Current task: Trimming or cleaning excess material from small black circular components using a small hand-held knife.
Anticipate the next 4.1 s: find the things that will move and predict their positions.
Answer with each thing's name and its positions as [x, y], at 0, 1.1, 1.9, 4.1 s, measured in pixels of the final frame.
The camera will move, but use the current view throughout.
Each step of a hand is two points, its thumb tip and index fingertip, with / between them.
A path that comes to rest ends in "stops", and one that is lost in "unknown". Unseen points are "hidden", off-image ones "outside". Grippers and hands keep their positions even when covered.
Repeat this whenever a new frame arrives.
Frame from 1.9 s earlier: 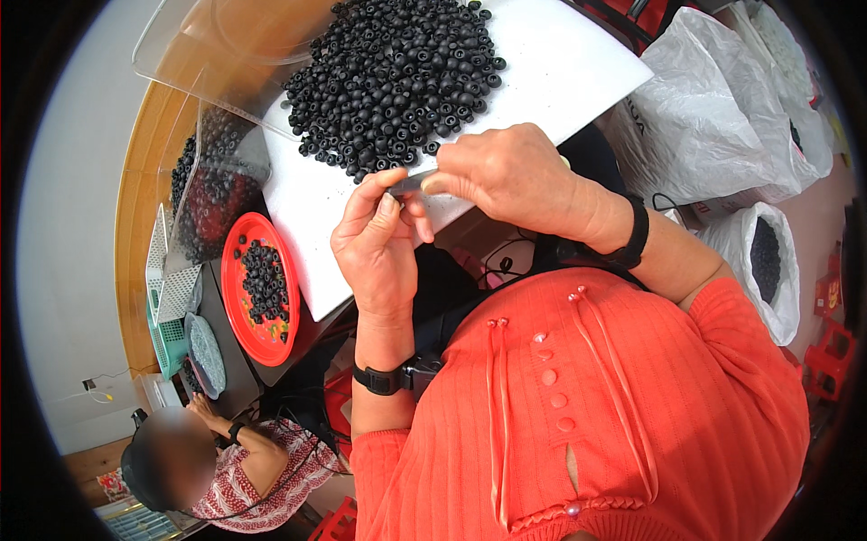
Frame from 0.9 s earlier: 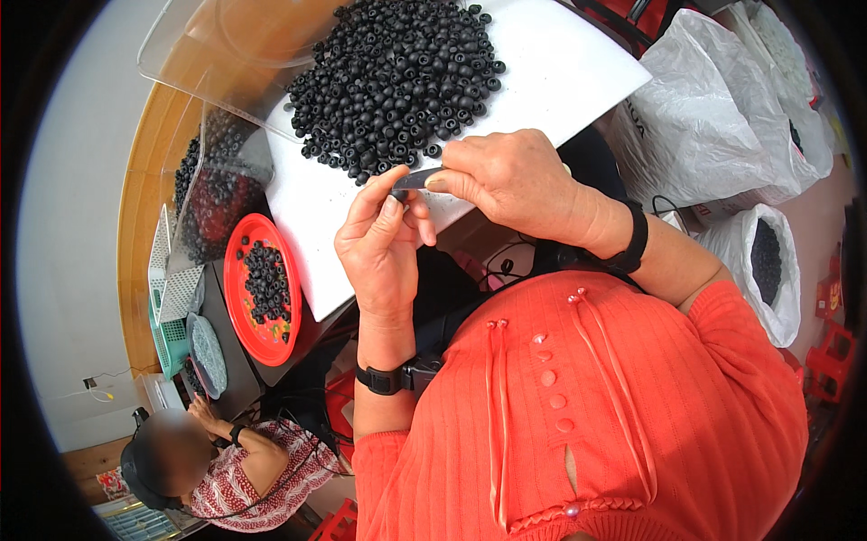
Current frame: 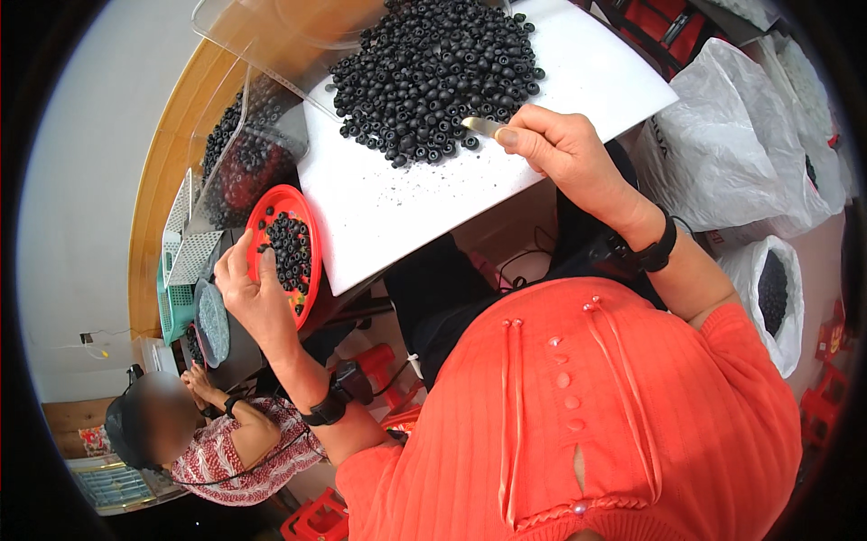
small metal knife: [493, 130] [512, 110] [513, 147] [453, 159]
small black ring bead: hidden [471, 145] [427, 194] [422, 172]
left hand: [259, 253]/[254, 232] [461, 154]/[467, 138] [426, 203]/[428, 188] [413, 174]/[424, 148]
right hand: [501, 137]/[511, 151] [523, 111]/[524, 144] [532, 156]/[526, 144] [463, 159]/[494, 161]

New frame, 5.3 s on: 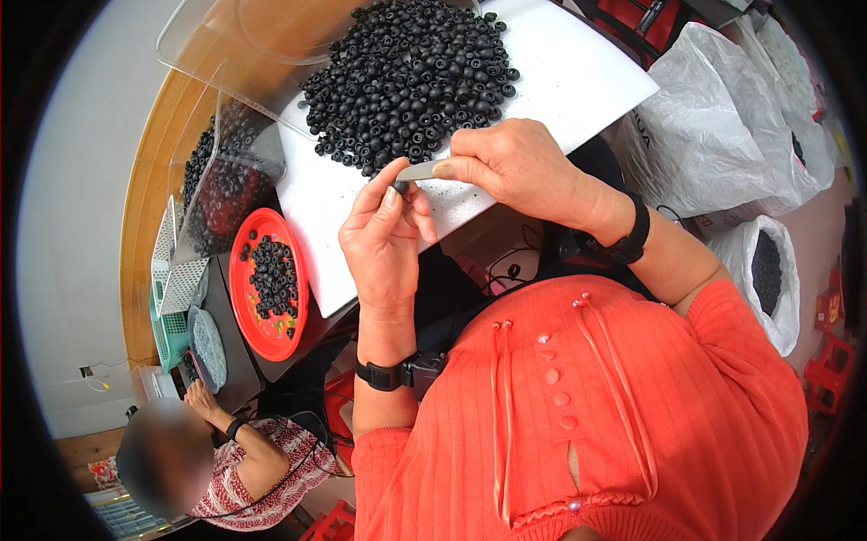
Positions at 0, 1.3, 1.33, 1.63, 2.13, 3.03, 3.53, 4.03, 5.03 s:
small metal knife: [432, 169] [439, 164] [439, 165] [435, 168] [440, 173] [467, 166] [448, 158] [430, 174] [428, 173]
small black ring bead: [401, 185] [400, 184] [399, 183] [399, 187] [350, 207] hidden hidden hidden hidden
small black ring bead: hidden hidden hidden hidden hidden [376, 178] [379, 201] [392, 191] [401, 188]
left hand: [389, 188]/[402, 159] [385, 188]/[400, 158] [384, 188]/[399, 157] [386, 189]/[400, 159] [341, 212]/[348, 183] [381, 186]/[371, 177] [381, 204]/[378, 193] [387, 198]/[392, 173] [391, 192]/[401, 162]
right hand: [438, 171]/[467, 168] [449, 167]/[474, 170] [450, 167]/[473, 172] [445, 168]/[476, 167] [452, 173]/[476, 172] [474, 168]/[487, 174] [464, 162]/[477, 168] [442, 173]/[464, 174] [440, 175]/[471, 174]

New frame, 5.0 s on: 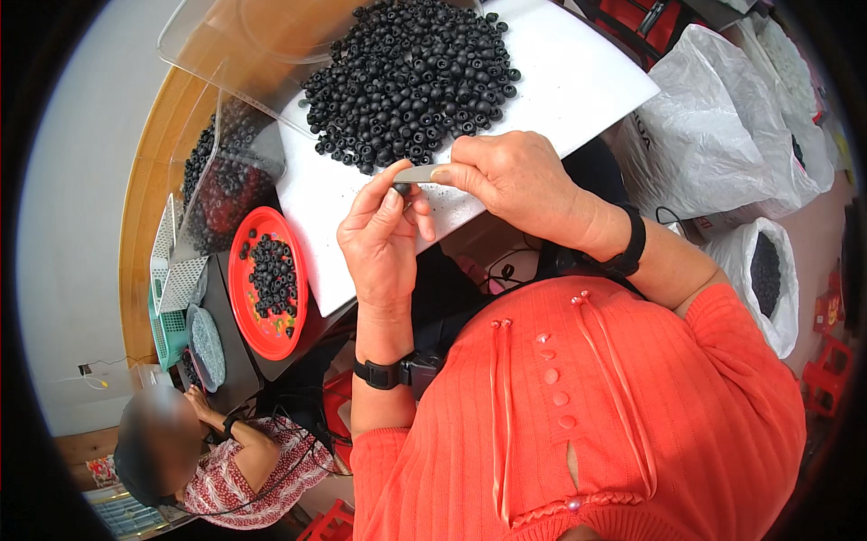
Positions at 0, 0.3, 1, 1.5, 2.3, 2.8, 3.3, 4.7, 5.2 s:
small metal knife: [428, 173] [428, 174] [428, 176] [428, 175] [428, 179] [435, 167] [450, 157] [451, 157] [451, 164]
small black ring bead: [401, 188] [400, 188] [399, 190] [399, 189] [399, 192] [395, 184] [229, 285] hidden hidden
left hand: [392, 191]/[402, 161] [392, 193]/[402, 160] [390, 192]/[402, 161] [388, 190]/[399, 160] [385, 191]/[401, 165] [382, 188]/[395, 156] [235, 285]/[228, 268] [398, 196]/[401, 175] [407, 195]/[401, 183]
right hand: [441, 175]/[471, 174] [441, 176]/[471, 173] [441, 178]/[470, 175] [442, 175]/[470, 175] [440, 179]/[473, 177] [450, 167]/[470, 170] [464, 161]/[472, 173] [463, 162]/[470, 170] [464, 168]/[473, 175]

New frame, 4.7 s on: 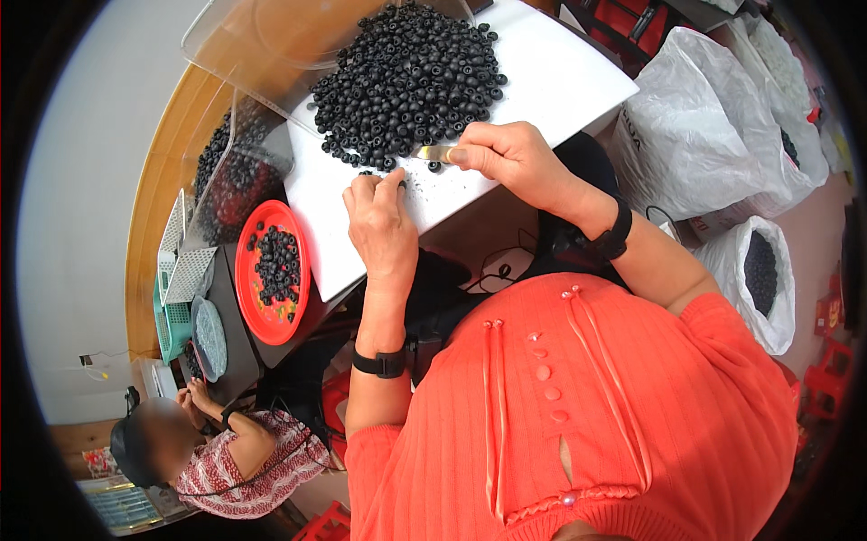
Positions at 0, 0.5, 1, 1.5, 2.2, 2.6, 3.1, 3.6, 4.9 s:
small metal knife: [443, 154] [443, 161] [441, 162] [439, 163] [433, 170] [434, 170] [433, 171] [432, 176] [454, 143]
left hand: [396, 192]/[399, 173] [405, 191]/[399, 180] [404, 191]/[403, 184] [402, 196]/[401, 184] [393, 188]/[400, 166] [398, 185]/[404, 157] [396, 185]/[404, 157] [398, 189]/[408, 165] [421, 178]/[414, 170]
right hand: [453, 158]/[461, 167] [453, 163]/[464, 171] [450, 164]/[466, 173] [451, 165]/[465, 170] [443, 170]/[468, 170] [447, 169]/[465, 169] [441, 173]/[468, 173] [444, 176]/[471, 174] [467, 143]/[477, 167]

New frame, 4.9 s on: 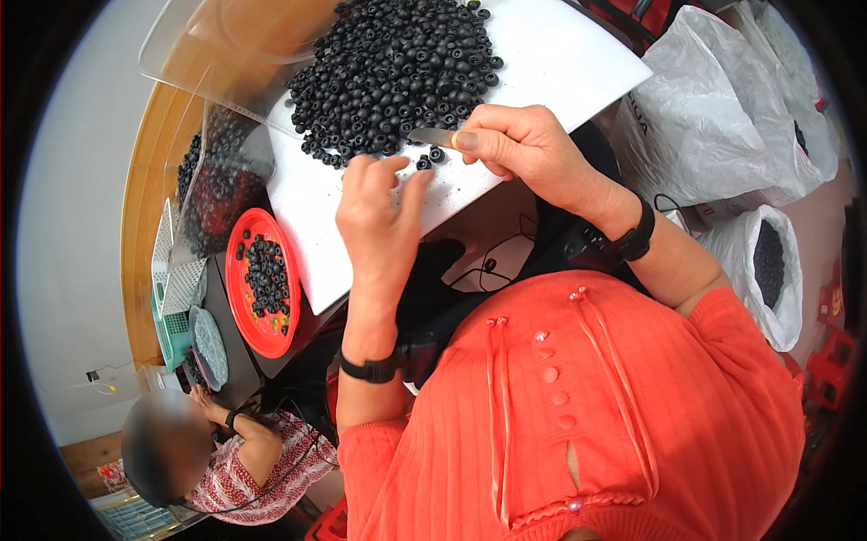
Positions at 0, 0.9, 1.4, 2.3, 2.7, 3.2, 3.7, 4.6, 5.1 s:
small metal knife: [444, 138] [443, 150] [440, 148] [432, 170] [431, 172] [431, 176] [436, 171] [430, 183] [467, 128]
small black ring bead: [424, 164] [379, 194] [376, 184] [395, 191] [396, 192] [396, 195] [397, 193] [392, 196] hidden
left hand: [411, 177]/[402, 168] [379, 200]/[375, 188] [376, 191]/[373, 175] [394, 192]/[400, 164] [393, 193]/[399, 164] [394, 194]/[403, 171] [394, 195]/[405, 170] [389, 197]/[399, 173] [270, 250]/[265, 238]
right hand: [460, 139]/[473, 163] [457, 153]/[471, 167] [456, 152]/[468, 165] [441, 173]/[473, 174] [440, 176]/[473, 173] [444, 178]/[473, 174] [446, 177]/[474, 175] [442, 183]/[470, 179] [482, 131]/[489, 159]

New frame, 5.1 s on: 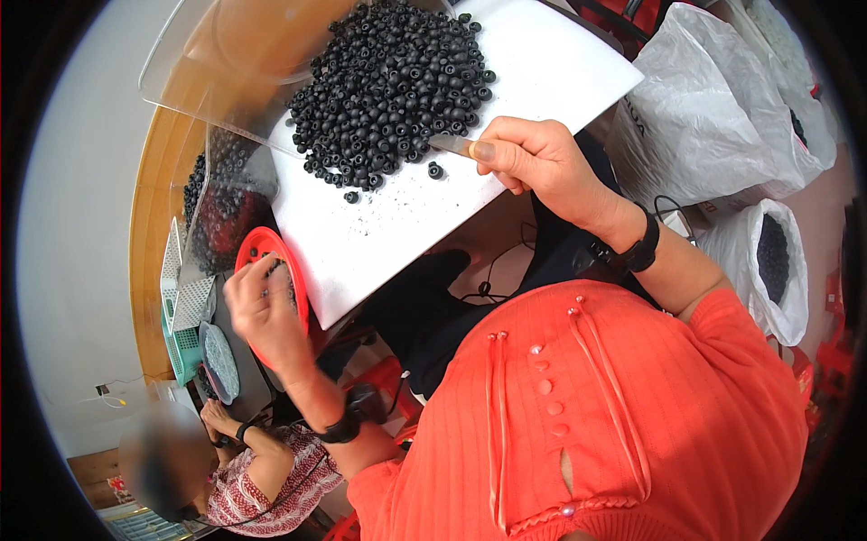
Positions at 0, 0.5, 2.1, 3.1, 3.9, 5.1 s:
small metal knife: [463, 146] [466, 154] [429, 186] [429, 190] [430, 191] [452, 188]
small black ring bead: [435, 170] [415, 194] [394, 210] [398, 209] [398, 210] hidden
left hand: [276, 269]/[271, 258] [405, 202]/[409, 193] [387, 209]/[394, 184] [397, 211]/[403, 182] [393, 213]/[401, 183] [359, 210]/[350, 198]
right hand: [478, 149]/[486, 175] [479, 155]/[489, 180] [438, 187]/[465, 188] [439, 192]/[467, 187] [440, 194]/[472, 192] [462, 190]/[483, 194]

